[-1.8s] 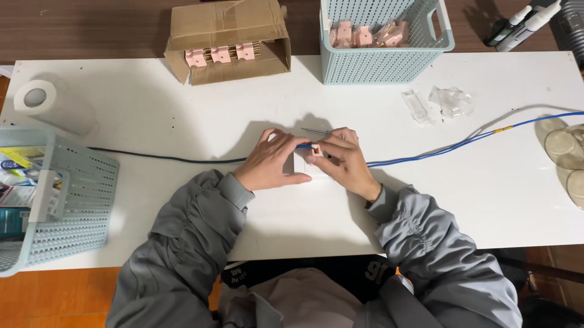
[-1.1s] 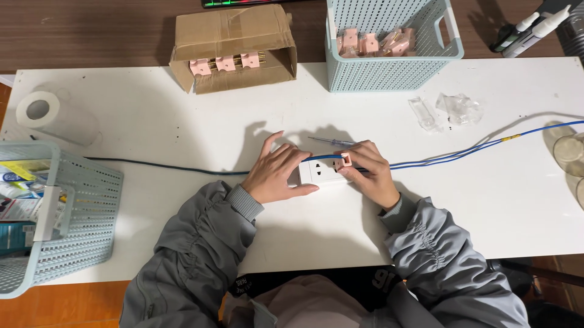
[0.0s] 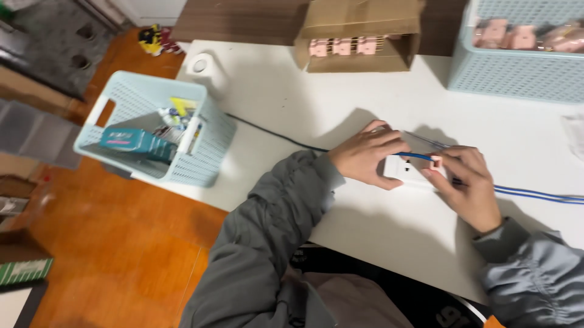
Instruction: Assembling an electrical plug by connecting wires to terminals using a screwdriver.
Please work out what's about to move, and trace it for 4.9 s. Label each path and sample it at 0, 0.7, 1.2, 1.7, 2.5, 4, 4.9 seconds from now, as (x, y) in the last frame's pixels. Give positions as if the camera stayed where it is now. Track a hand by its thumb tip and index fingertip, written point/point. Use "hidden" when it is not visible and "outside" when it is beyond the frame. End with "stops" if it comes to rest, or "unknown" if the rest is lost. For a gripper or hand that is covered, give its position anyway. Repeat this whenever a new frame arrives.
right hand: (427, 172)/(432, 157) (417, 166)/(422, 152) (419, 165)/(418, 152) (420, 167)/(420, 156) (413, 184)/(420, 159) stops

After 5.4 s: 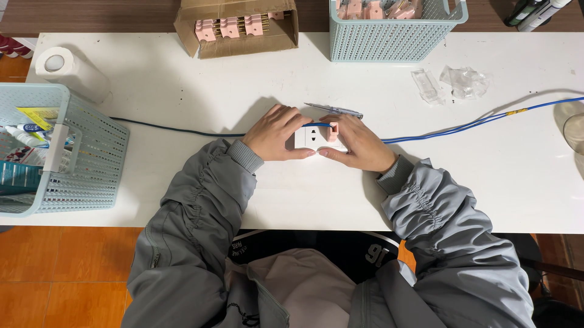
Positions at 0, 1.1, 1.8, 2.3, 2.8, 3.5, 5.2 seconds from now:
white socket box: (316, 138) (317, 137) (316, 138) (316, 138) (315, 139) (343, 81) (343, 81)
pink two-pin plug: (333, 131) (335, 129) (335, 129) (335, 129) (334, 124) (332, 129) (306, 101)
dark blue cable: (193, 131) (194, 131) (193, 132) (193, 131) (191, 133) (189, 131) (209, 97)
left hand: (310, 154)/(310, 123) (312, 153)/(309, 122) (312, 152)/(310, 121) (312, 152)/(309, 122) (312, 153)/(308, 122) (309, 131)/(306, 126) (282, 101)/(281, 103)
right hand: (321, 151)/(321, 126) (327, 137)/(329, 124) (327, 136)/(329, 124) (327, 136)/(329, 125) (326, 130)/(328, 125) (321, 140)/(325, 113) unknown

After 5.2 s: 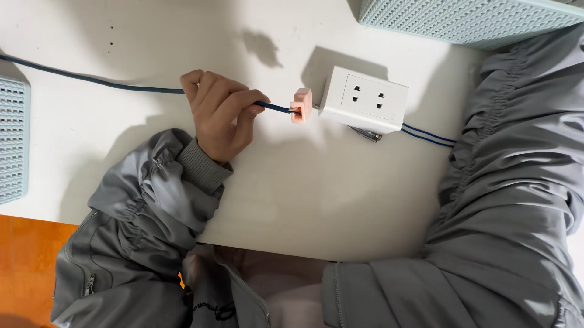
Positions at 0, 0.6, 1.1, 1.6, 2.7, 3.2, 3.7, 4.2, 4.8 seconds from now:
pink two-pin plug: (302, 106) (304, 104) (300, 102) (293, 101) (300, 124) (301, 132) (310, 134) (307, 139) (307, 138)
clear-handled screwdriver: (365, 133) (365, 133) (365, 133) (346, 111) (321, 132) (326, 127) (373, 141) (338, 147) (337, 144)
dark blue cable: (137, 87) (101, 96) (104, 104) (99, 110) (103, 97) (122, 92) (131, 102) stops
left hand: (265, 103)/(264, 99) (266, 102)/(266, 97) (260, 97)/(258, 89) (249, 98)/(254, 90) (260, 113)/(254, 114) (299, 142)/(302, 121) (312, 143)/(309, 128) (315, 146)/(300, 136) (315, 146)/(304, 133)

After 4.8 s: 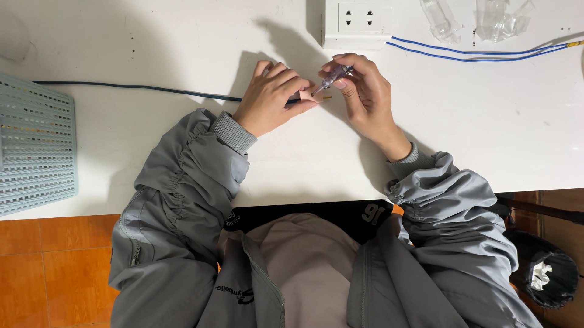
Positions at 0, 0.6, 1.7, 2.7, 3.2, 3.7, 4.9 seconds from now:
clear-handled screwdriver: (334, 77) (334, 77) (322, 85) (325, 82) (325, 85) (327, 79) (364, 85)
left hand: (317, 102)/(304, 92) (316, 103)/(304, 92) (313, 108)/(300, 95) (309, 107)/(304, 89) (309, 107)/(303, 90) (307, 106)/(303, 92) (294, 76)/(302, 66)
right hand: (340, 80)/(338, 60) (340, 81)/(337, 63) (318, 81)/(311, 63) (321, 90)/(316, 63) (321, 87)/(317, 63) (322, 85)/(317, 62) (339, 83)/(339, 75)

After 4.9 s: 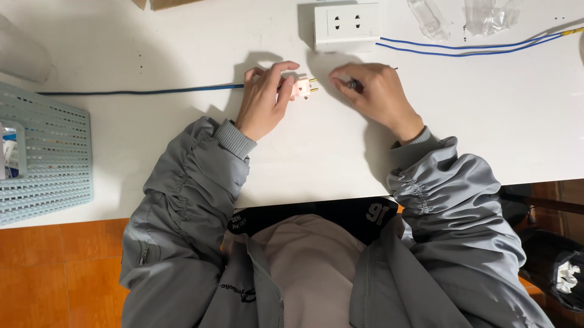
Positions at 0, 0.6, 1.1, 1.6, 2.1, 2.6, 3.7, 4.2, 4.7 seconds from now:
pink two-pin plug: (303, 87) (267, 59) (281, 78) (275, 75) (275, 76) (274, 77) (303, 106) stops
clear-handled screwdriver: (356, 84) (347, 97) (367, 69) (349, 87) (341, 91) (332, 86) (344, 99) (361, 82) (352, 57)
pink plug cover: hidden hidden hidden hidden hidden hidden (305, 104) (321, 74) (329, 70)
dark blue cable: (155, 92) (146, 95) (147, 96) (148, 96) (143, 96) (142, 100) (162, 104) stops
small metal screw: (306, 97) (306, 97) (306, 97) (306, 97) (291, 85) hidden hidden hidden (289, 74)
left hand: (288, 80)/(296, 70) (249, 52)/(253, 38) (266, 69)/(274, 61) (260, 67)/(265, 59) (260, 67)/(264, 58) (261, 68)/(264, 58) (296, 116)/(298, 80) (297, 116)/(298, 83) (308, 111)/(306, 100)
right hand: (332, 84)/(332, 76) (314, 102)/(305, 98) (342, 62)/(344, 57) (312, 88)/(307, 83) (306, 91)/(300, 88) (300, 87)/(292, 82) (305, 117)/(308, 99) (319, 86)/(323, 68) (341, 62)/(340, 37)

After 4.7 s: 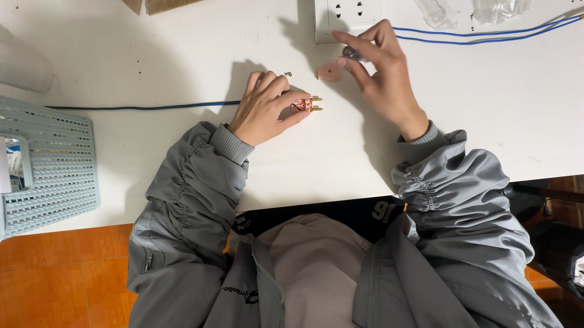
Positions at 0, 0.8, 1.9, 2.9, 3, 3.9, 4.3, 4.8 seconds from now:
clear-handled screwdriver: (351, 53) (327, 78) (313, 94) (316, 86) (315, 84) (335, 89) (332, 95) (330, 93)
left hand: (308, 110)/(306, 98) (311, 111)/(303, 103) (308, 110)/(296, 101) (308, 110)/(297, 100) (309, 110)/(296, 102) (295, 107)/(293, 92) (298, 111)/(296, 106) (298, 110)/(296, 108)
right hand: (340, 59)/(338, 32) (332, 80)/(318, 53) (307, 96)/(301, 74) (309, 93)/(307, 68) (316, 88)/(311, 66) (305, 102)/(313, 93) stops

